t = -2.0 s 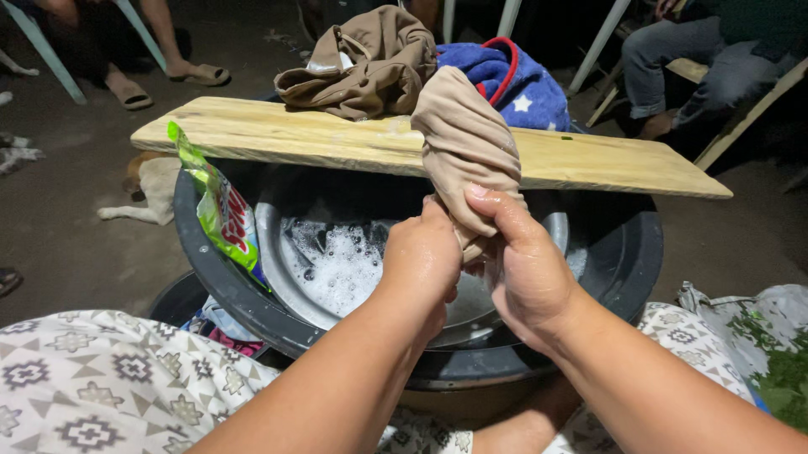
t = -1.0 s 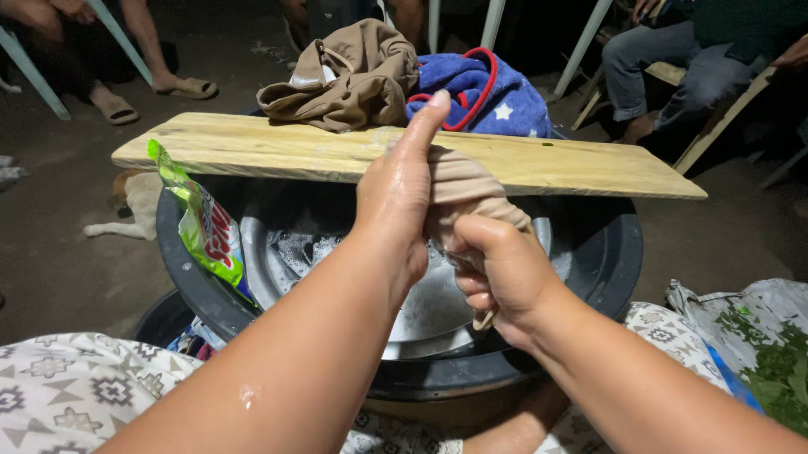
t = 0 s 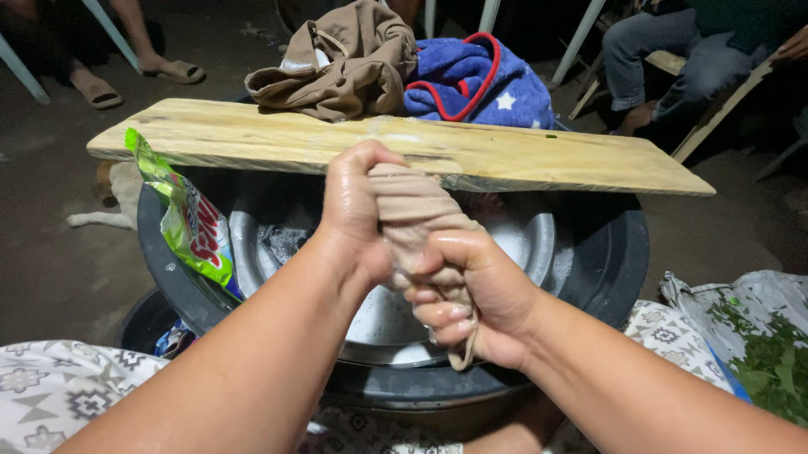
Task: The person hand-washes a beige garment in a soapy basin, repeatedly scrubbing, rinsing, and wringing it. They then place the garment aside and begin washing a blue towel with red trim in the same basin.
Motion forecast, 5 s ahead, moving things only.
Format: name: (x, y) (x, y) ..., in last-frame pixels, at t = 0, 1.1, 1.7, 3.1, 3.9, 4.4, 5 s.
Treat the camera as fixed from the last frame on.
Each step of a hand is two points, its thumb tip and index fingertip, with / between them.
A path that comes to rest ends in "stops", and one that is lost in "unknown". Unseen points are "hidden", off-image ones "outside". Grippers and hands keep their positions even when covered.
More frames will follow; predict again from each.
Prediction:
beige garment: (423, 233) (425, 222) (435, 232) (421, 243) (588, 199) outside outside
left hand: (392, 143)/(409, 165) (409, 162)/(412, 162) (417, 167)/(422, 170) (388, 163)/(394, 185) (540, 127)/(573, 155) (781, 203)/(778, 237) outside
right hand: (425, 261)/(432, 278) (399, 269)/(420, 223) (423, 289)/(432, 277) (415, 299)/(410, 263) (585, 218)/(590, 187) outside/(806, 275) outside

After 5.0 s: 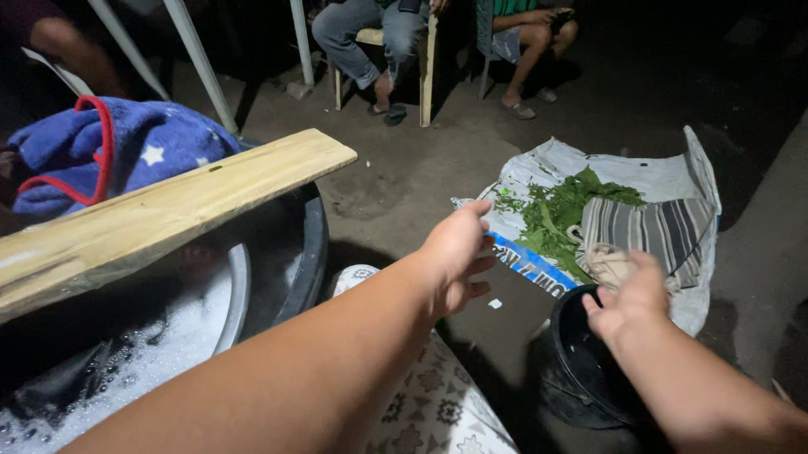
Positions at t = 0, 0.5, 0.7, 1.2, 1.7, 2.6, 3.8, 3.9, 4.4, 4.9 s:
dark gray garment: hidden hidden hidden hidden (20, 391) (20, 391) (20, 391) (20, 391) (114, 367) (72, 376)
small black garment: hidden hidden hidden hidden hidden hidden (85, 386) (101, 388) (74, 449) (112, 423)
left hand: (484, 204)/(489, 227) (336, 207)/(357, 214) (185, 284)/(204, 290) outside/(83, 399) (151, 419)/(146, 402) (11, 429)/outside (86, 428)/(73, 386) (108, 420)/(87, 377) (82, 348)/(55, 317) (52, 392)/(59, 381)
right hand: (630, 251)/(618, 249) (372, 189)/(374, 171) (215, 248)/(212, 235) (184, 361)/(183, 327) (193, 353)/(216, 330) (189, 299)/(221, 282) (119, 324)/(133, 340) (147, 358)/(133, 333) outside/(110, 413) (150, 429)/(158, 324)

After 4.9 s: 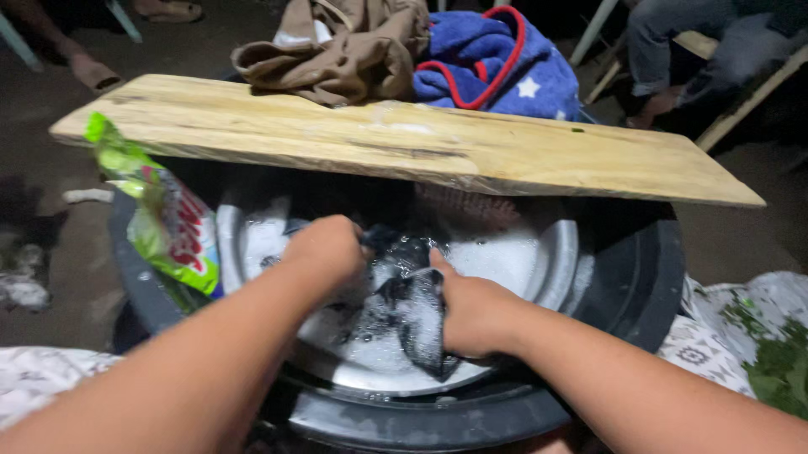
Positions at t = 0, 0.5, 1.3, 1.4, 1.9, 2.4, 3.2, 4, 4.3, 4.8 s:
dark gray garment: (372, 250) (347, 265) (369, 272) (368, 267) (366, 271) (339, 268) (378, 285) stops
small black garment: (419, 318) (433, 313) (479, 245) (489, 254) stops
blue star towel with red trim: (495, 66) (495, 66) (495, 66) (495, 66) (495, 66) (495, 66) (495, 66) (528, 25) (564, 3) (518, 104)
left hand: (362, 256)/(362, 248) (380, 292)/(363, 301) (347, 348)/(301, 239) (339, 326)/(320, 262) (345, 269)/(358, 265) (289, 244)/(302, 248) (443, 163)/(414, 133) (456, 167)/(427, 133) (454, 172)/(409, 116) (460, 171)/(396, 61)
right hand: (428, 338)/(448, 247) (440, 321)/(456, 301) (439, 299)/(438, 238) (434, 329)/(428, 284) (464, 320)/(447, 274) (473, 276)/(471, 264) (525, 121)/(549, 108) (599, 3)/outside outside (599, 91)/(529, 83)

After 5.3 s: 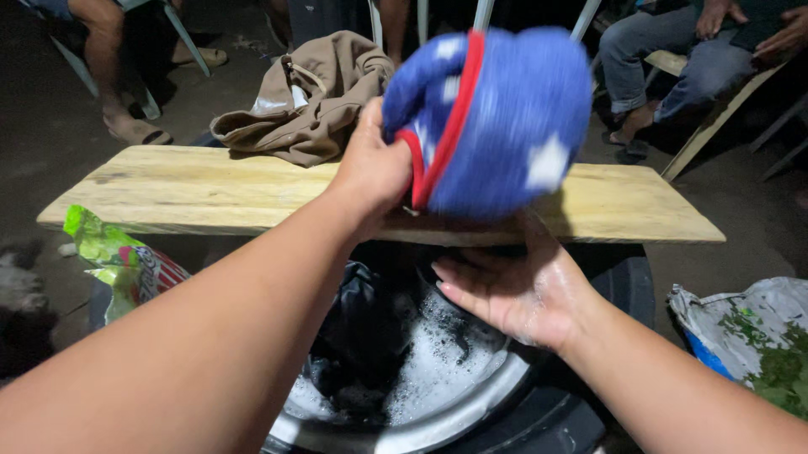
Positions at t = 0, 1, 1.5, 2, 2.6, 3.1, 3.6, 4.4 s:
blue star towel with red trim: (486, 124) (407, 264) (457, 253) (362, 290) (382, 318) (413, 329) (373, 264) (389, 249)
left hand: (429, 120)/(421, 88) (289, 260)/(299, 254) (403, 322)/(397, 278) (284, 256)/(296, 241) (275, 271)/(286, 298) (411, 432)/(293, 267) (347, 336)/(300, 259) (350, 331)/(322, 279)
right hand: (523, 214)/(468, 238) (522, 180)/(481, 204) (593, 112)/(499, 59) (421, 321)/(357, 239) (456, 227)/(464, 203) (525, 198)/(488, 191) (409, 400)/(418, 354) (408, 394)/(415, 343)

